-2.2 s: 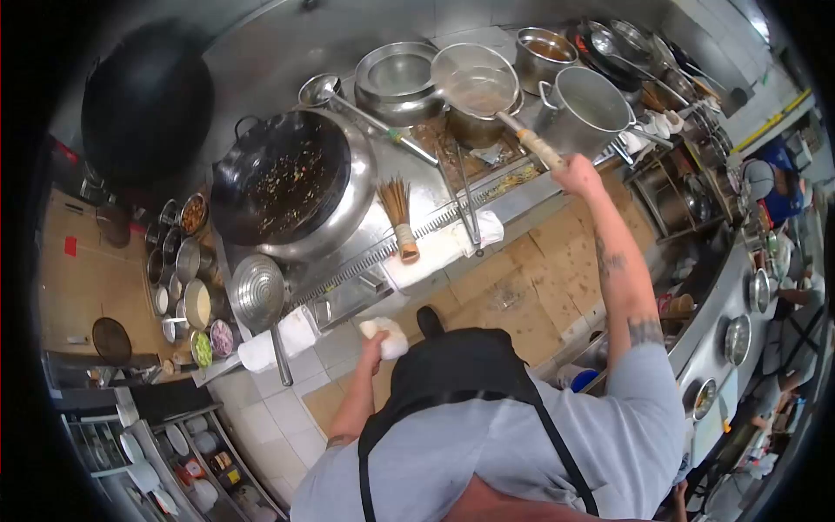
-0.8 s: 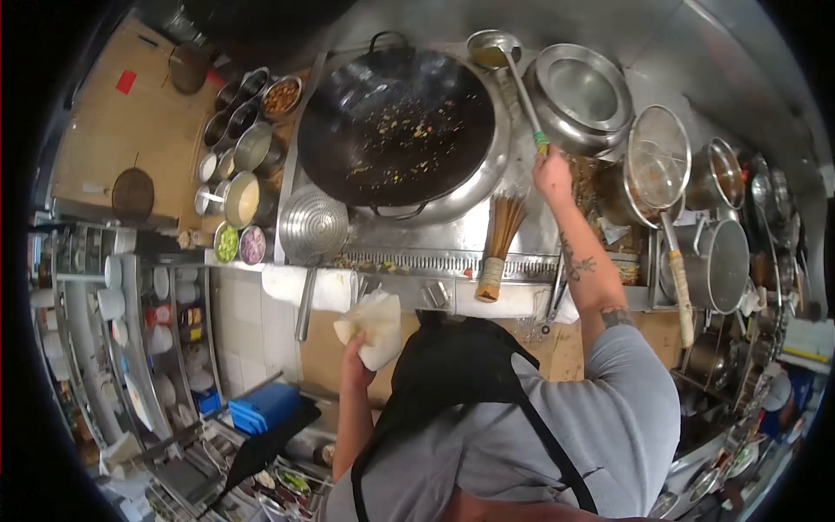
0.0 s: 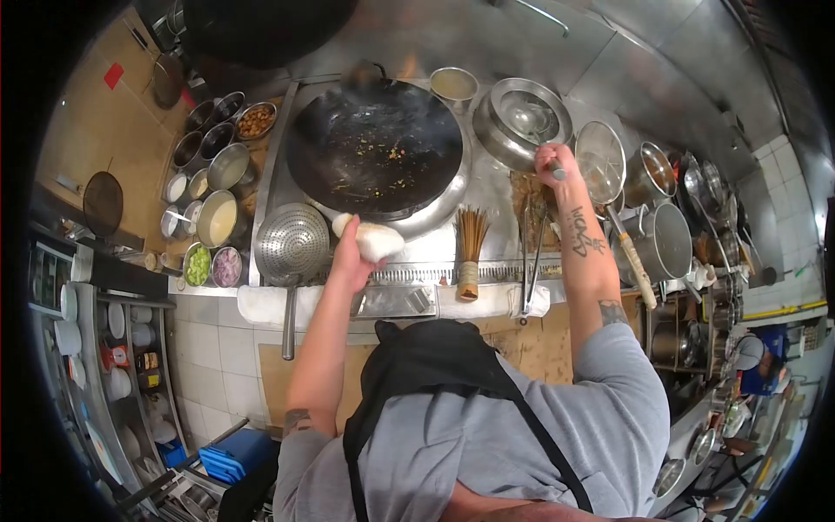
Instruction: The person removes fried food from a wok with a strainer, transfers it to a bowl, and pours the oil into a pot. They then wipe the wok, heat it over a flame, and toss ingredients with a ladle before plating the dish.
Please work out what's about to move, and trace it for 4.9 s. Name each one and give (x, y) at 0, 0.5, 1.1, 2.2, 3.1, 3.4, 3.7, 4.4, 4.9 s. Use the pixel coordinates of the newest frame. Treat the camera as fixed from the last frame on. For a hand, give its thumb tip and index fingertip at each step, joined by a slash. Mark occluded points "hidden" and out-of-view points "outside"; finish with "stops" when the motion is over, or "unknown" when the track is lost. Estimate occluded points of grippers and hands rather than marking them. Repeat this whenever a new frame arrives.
long steel ladle with green band: (544, 146) (520, 162) (555, 131) (472, 151) (539, 116) (543, 95) (511, 139) (547, 108) (505, 228)
white folded cloth: (373, 239) (387, 226) (358, 297) (352, 310) (337, 342) (344, 333) (335, 337) (344, 332) (383, 236)
left hand: (355, 217)/(373, 222) (384, 212)/(386, 211) (342, 284)/(354, 275) (344, 309)/(351, 294) (327, 344)/(330, 330) (331, 336)/(337, 323) (320, 338)/(329, 329) (338, 338)/(338, 326) (367, 217)/(385, 220)
right hand: (542, 145)/(547, 147) (578, 195)/(550, 187) (549, 180)/(552, 174) (531, 179)/(507, 177) (553, 98)/(559, 103) (542, 122)/(540, 127) (511, 129)/(512, 132) (535, 148)/(541, 142) (501, 299)/(515, 279)

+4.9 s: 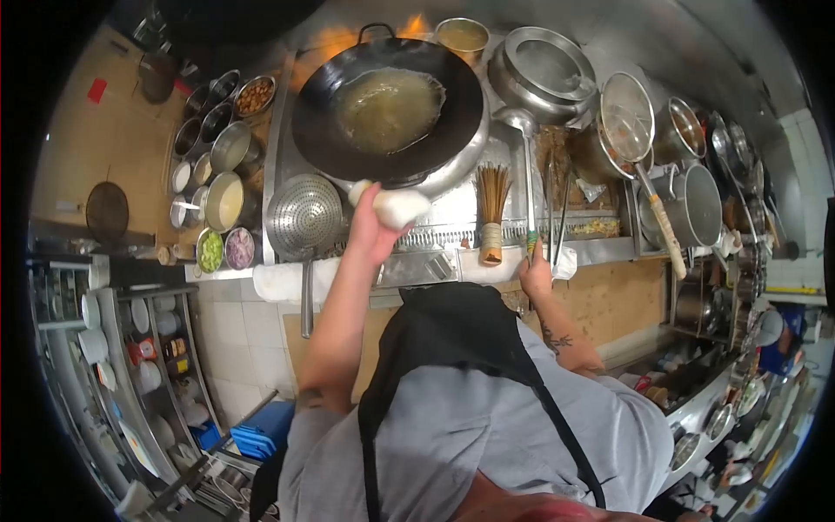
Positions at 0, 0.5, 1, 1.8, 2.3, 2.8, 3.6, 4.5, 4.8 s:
long steel ladle with green band: (528, 187) (528, 207) stops
white folded cloth: (395, 205) (399, 194) (408, 192) (386, 196) (364, 226) (348, 241) (340, 228) (383, 197) (386, 196)
black wok with loop handles: (388, 111) (387, 110) (388, 109) (382, 110) (375, 131) (354, 133) (359, 112) (383, 108) (387, 106)
bamboo wok brush: (492, 214) (511, 195) (358, 95) (400, 124) (539, 135) (409, 154) (457, 144) (364, 152) (407, 97)
left hand: (376, 186)/(397, 186) (392, 177)/(400, 179) (404, 181)/(399, 178) (380, 171)/(389, 176) (359, 210)/(364, 207) (341, 224)/(338, 219) (338, 216)/(330, 199) (380, 183)/(385, 180) (383, 185)/(387, 182)
right hand: (526, 263)/(540, 241) (501, 239)/(517, 209) (362, 113)/(366, 99) (408, 129)/(414, 116) (548, 178)/(556, 162) (445, 200)/(440, 169) (477, 170)/(481, 170) (388, 148)/(385, 141) (407, 104)/(417, 102)

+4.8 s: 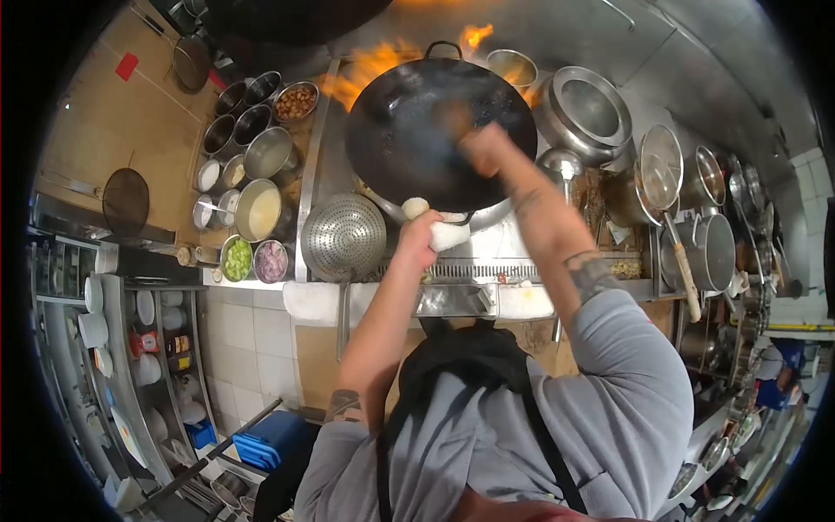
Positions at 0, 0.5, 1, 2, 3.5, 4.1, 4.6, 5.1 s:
long steel ladle with green band: (568, 202) (568, 202) (565, 232) (637, 125) (614, 292) (614, 292) hidden hidden
white folded cloth: (441, 230) (436, 277) (449, 296) (450, 302) hidden hidden hidden hidden
bamboo wok brush: (463, 129) (581, 166) (544, 245) (544, 245) (544, 245) hidden hidden hidden
left hand: (441, 218)/(442, 215) (437, 265)/(438, 256) (451, 306)/(430, 265) (431, 304)/(419, 275) (585, 485)/(593, 482) (607, 470)/(610, 468) (607, 477)/(606, 477) (607, 501)/(607, 494)
right hand: (466, 137)/(474, 136) (554, 202)/(581, 183) (555, 317)/(569, 307) (613, 198)/(613, 196) (564, 480)/(559, 471) (622, 489)/(623, 483) (634, 504)/(635, 506) outside

